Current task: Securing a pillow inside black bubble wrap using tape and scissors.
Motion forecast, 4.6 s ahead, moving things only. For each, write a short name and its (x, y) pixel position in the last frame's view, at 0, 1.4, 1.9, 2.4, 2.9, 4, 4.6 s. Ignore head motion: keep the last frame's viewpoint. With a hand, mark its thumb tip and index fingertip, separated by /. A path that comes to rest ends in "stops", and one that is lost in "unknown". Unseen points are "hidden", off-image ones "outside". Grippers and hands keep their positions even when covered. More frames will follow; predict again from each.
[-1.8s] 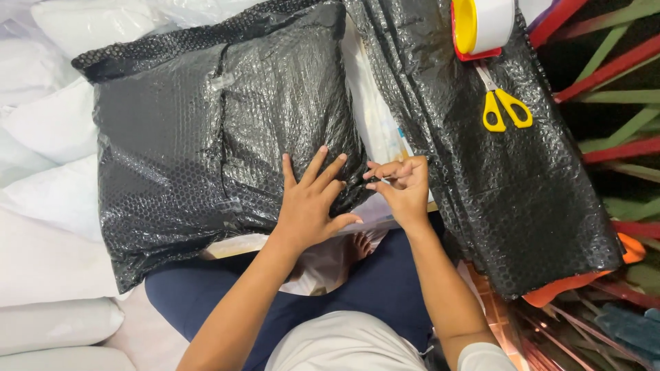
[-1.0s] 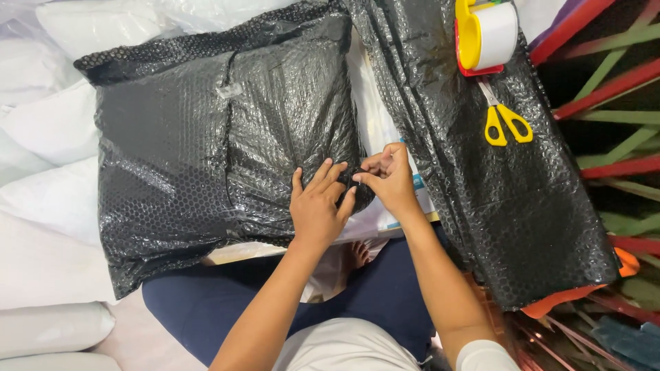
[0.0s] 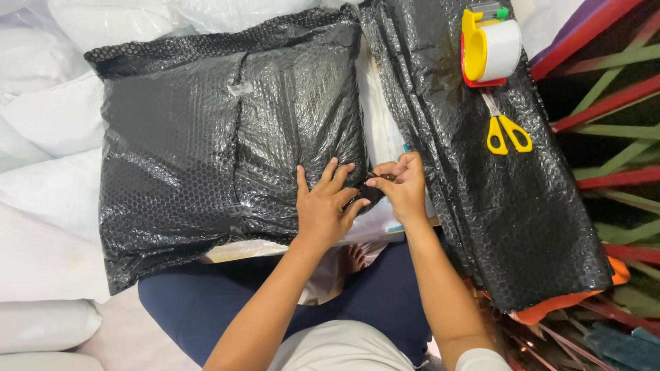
left hand: (368, 199)/(355, 194) (357, 186)/(351, 193) (360, 189)/(352, 188) (360, 193)/(366, 176) stops
right hand: (368, 180)/(401, 167) (372, 185)/(380, 173) (367, 178)/(373, 166) (367, 178)/(373, 164) (369, 171)/(373, 161) (365, 171)/(379, 154) (371, 163)/(380, 156)

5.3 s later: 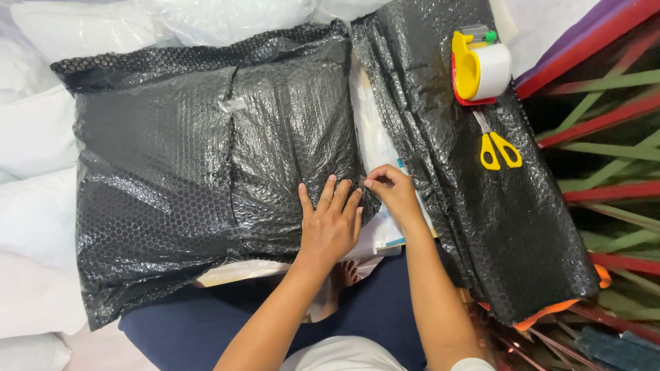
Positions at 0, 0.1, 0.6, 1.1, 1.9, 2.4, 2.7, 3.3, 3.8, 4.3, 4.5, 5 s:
pillow wrapped in black bubble wrap: (217, 170) (217, 170) (217, 170) (217, 170) (229, 166) (233, 164) (218, 164) (183, 173) (200, 165) (198, 166) (214, 160) (206, 181)
left hand: (358, 205)/(358, 188) (358, 205)/(358, 188) (359, 206)/(358, 188) (362, 207)/(362, 189) (136, 217)/(125, 192) (145, 256)/(126, 234) (127, 276)/(119, 240) (133, 308)/(139, 300) (143, 258)/(152, 256) (137, 253)/(149, 254) (148, 254)/(156, 248) (86, 250)/(74, 240)
right hand: (363, 183)/(368, 179) (358, 183)/(364, 178) (367, 196)/(360, 179) (380, 205)/(380, 177) (345, 222)/(361, 179) (363, 192)/(367, 151) (363, 191)/(361, 156) (197, 267)/(191, 269) (189, 253)/(191, 251) (189, 251)/(187, 242) (176, 272)/(177, 255) (473, 150)/(492, 138)

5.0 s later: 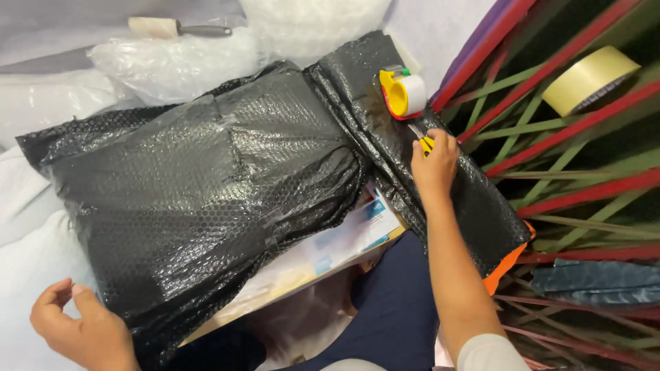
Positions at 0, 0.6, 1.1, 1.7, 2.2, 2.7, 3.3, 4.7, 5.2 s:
yellow tape dispenser with tape roll: (402, 94) (408, 88) (320, 224) (295, 311) (299, 315) (301, 315) (301, 319) (297, 325) (298, 327)
left hand: (82, 293)/(67, 285) (301, 229)/(300, 213) (286, 222)/(275, 201) (290, 288)/(284, 265) (289, 287)/(292, 272) (302, 297)/(295, 276) (307, 304)/(297, 278) (295, 294)/(285, 266) (304, 310)/(301, 270)
right hand: (418, 146)/(428, 134) (405, 107)/(428, 93) (320, 263)/(346, 233) (291, 278)/(293, 267) (299, 274)/(304, 276) (301, 264)/(308, 269) (306, 261)/(311, 267) (308, 255)/(308, 261) (306, 267)/(306, 266)

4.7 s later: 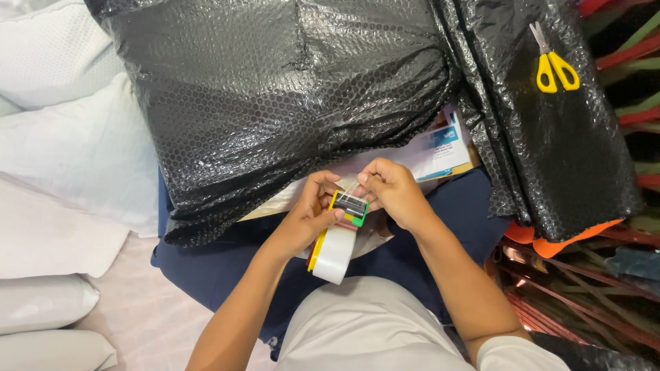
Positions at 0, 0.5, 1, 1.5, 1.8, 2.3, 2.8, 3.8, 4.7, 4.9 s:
yellow tape dispenser with tape roll: (336, 239) (338, 242) (342, 244) (335, 223) (334, 219) (327, 221) (312, 231) (305, 237) stops
yellow-handled scissors: (553, 65) (553, 65) (553, 65) (553, 65) (554, 70) (593, 57) (406, 192) (385, 189) (378, 185) (378, 184)
left hand: (342, 211)/(337, 181) (350, 229)/(354, 189) (343, 230)/(361, 201) (339, 209)/(354, 169) (332, 203)/(347, 154) (318, 205)/(342, 157) (320, 208)/(336, 163) (316, 218)/(336, 174) stops
right hand: (363, 174)/(361, 181) (358, 186)/(358, 185) (366, 185)/(359, 173) (476, 105)/(479, 101) (562, 81)/(577, 84) (593, 75)/(616, 73) (407, 217)/(409, 201) (392, 208)/(394, 196) (387, 199)/(390, 192) (387, 195)/(392, 192)

